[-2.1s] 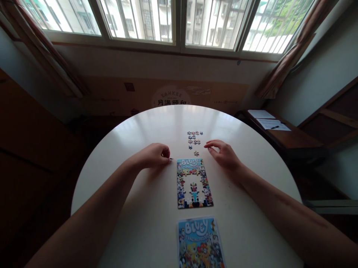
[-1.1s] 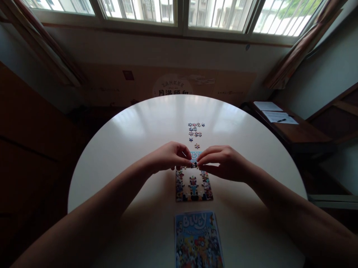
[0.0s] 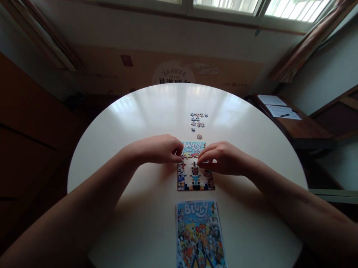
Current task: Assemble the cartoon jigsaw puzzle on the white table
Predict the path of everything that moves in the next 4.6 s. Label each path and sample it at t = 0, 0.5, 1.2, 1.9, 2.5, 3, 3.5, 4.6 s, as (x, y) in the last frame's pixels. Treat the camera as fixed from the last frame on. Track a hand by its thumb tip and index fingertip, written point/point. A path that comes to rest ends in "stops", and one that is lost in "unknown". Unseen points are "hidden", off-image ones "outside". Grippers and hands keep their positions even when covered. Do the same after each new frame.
black and white jigsaw piece: (196, 164) (195, 166) (195, 167) (198, 154) (192, 163) (193, 161) (195, 153) (198, 147)
left hand: (180, 163)/(176, 163) (182, 165)/(175, 163) (182, 165)/(176, 163) (185, 160)/(177, 160) (183, 156)/(176, 156) (184, 155)/(177, 155) (192, 154)/(181, 157) (196, 153)/(192, 158)
right hand: (201, 168)/(198, 169) (199, 168)/(197, 170) (200, 167)/(198, 171) (202, 155)/(199, 158) (197, 166)/(193, 166) (196, 161)/(195, 162) (198, 153)/(194, 154) (199, 153)/(201, 145)

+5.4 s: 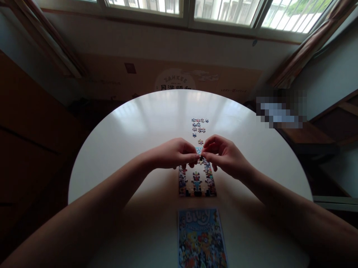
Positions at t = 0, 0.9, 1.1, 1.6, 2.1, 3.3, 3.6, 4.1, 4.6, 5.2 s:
black and white jigsaw piece: (201, 156) (196, 168) (196, 169) stops
left hand: (201, 161)/(195, 167) (190, 169)/(183, 168) (190, 171)/(183, 169) (191, 172)/(184, 171) (190, 172)/(182, 171) (182, 162)/(171, 159) (181, 161)/(170, 159) (178, 163)/(168, 159) (177, 163)/(168, 159) (177, 155)/(169, 157)
right hand: (201, 157)/(204, 150) (202, 168)/(195, 170) (202, 169)/(195, 171) (200, 169)/(195, 173) (200, 171)/(195, 174) (203, 174)/(198, 175) (202, 166)/(198, 168) (204, 169)/(203, 172) (203, 170)/(201, 173) (212, 141)/(208, 141)

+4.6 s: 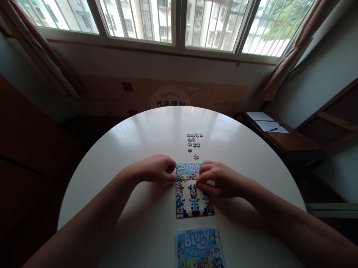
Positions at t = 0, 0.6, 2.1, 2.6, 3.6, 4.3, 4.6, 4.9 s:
orange and cream jigsaw piece: (196, 157) (196, 157) (210, 158) (209, 158) (209, 158) (209, 158) (203, 163) (199, 172)
left hand: (175, 181)/(167, 177) (175, 172)/(167, 174) (176, 173)/(167, 173) (177, 173)/(167, 173) (178, 174)/(168, 174) (178, 175)/(169, 175) (180, 175)/(169, 175) (182, 176)/(171, 177)
right hand: (201, 187)/(199, 190) (208, 157)/(204, 157) (212, 159)/(210, 157) (212, 158)/(211, 159) (212, 158)/(212, 159) (211, 159)/(210, 159) (206, 165)/(205, 165) (202, 173)/(199, 172)

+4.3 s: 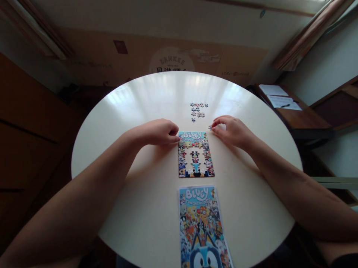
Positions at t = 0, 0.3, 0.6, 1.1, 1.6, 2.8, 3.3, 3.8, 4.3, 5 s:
orange and cream jigsaw piece: (210, 127) (204, 131) (199, 140) (194, 147) (193, 146) (190, 150) (190, 150) (187, 150) (189, 149) (191, 149)
left hand: (178, 142)/(169, 142) (180, 142)/(169, 142) (182, 143)/(171, 143) (186, 149)/(173, 146) (186, 148)/(173, 147) (187, 150)/(177, 149) (186, 150)/(175, 148) (182, 142)/(171, 142) (181, 142)/(170, 142) (176, 142)/(166, 138)
right hand: (213, 129)/(212, 129) (207, 134)/(206, 134) (202, 141)/(200, 140) (197, 149)/(195, 148) (200, 147)/(195, 148) (196, 150)/(190, 151) (199, 151)/(191, 153) (200, 145)/(193, 146) (202, 148)/(192, 150) (209, 140)/(201, 143)

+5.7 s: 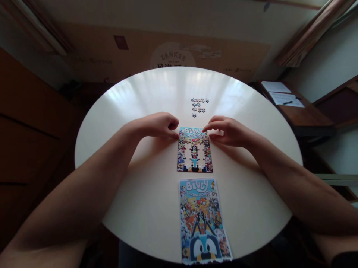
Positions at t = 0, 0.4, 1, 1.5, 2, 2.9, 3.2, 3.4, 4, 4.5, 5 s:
left hand: (176, 138)/(168, 132) (176, 138)/(168, 131) (176, 135)/(166, 130) (174, 136)/(166, 130) (177, 135)/(167, 129) (177, 129)/(166, 126) stops
right hand: (212, 135)/(203, 133) (209, 135)/(202, 132) (208, 132)/(200, 129) (206, 134)/(199, 131) (206, 133)/(200, 130) (199, 165)/(199, 167) (197, 165)/(197, 166) (196, 161)/(197, 164) (205, 122)/(199, 119) (202, 117)/(195, 114) (198, 117)/(194, 117)

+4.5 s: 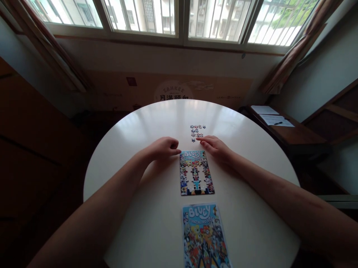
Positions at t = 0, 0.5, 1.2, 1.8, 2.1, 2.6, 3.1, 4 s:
blue jigsaw piece: (193, 140) (196, 142) (215, 142) (220, 157) (215, 171) (205, 181) (204, 180) (202, 183)
right hand: (202, 142)/(195, 140) (198, 142)/(195, 142) (217, 144)/(215, 141) (223, 160)/(222, 159) (215, 173)/(213, 171) (206, 184)/(205, 182) (205, 184)/(204, 181) (205, 184)/(201, 181)

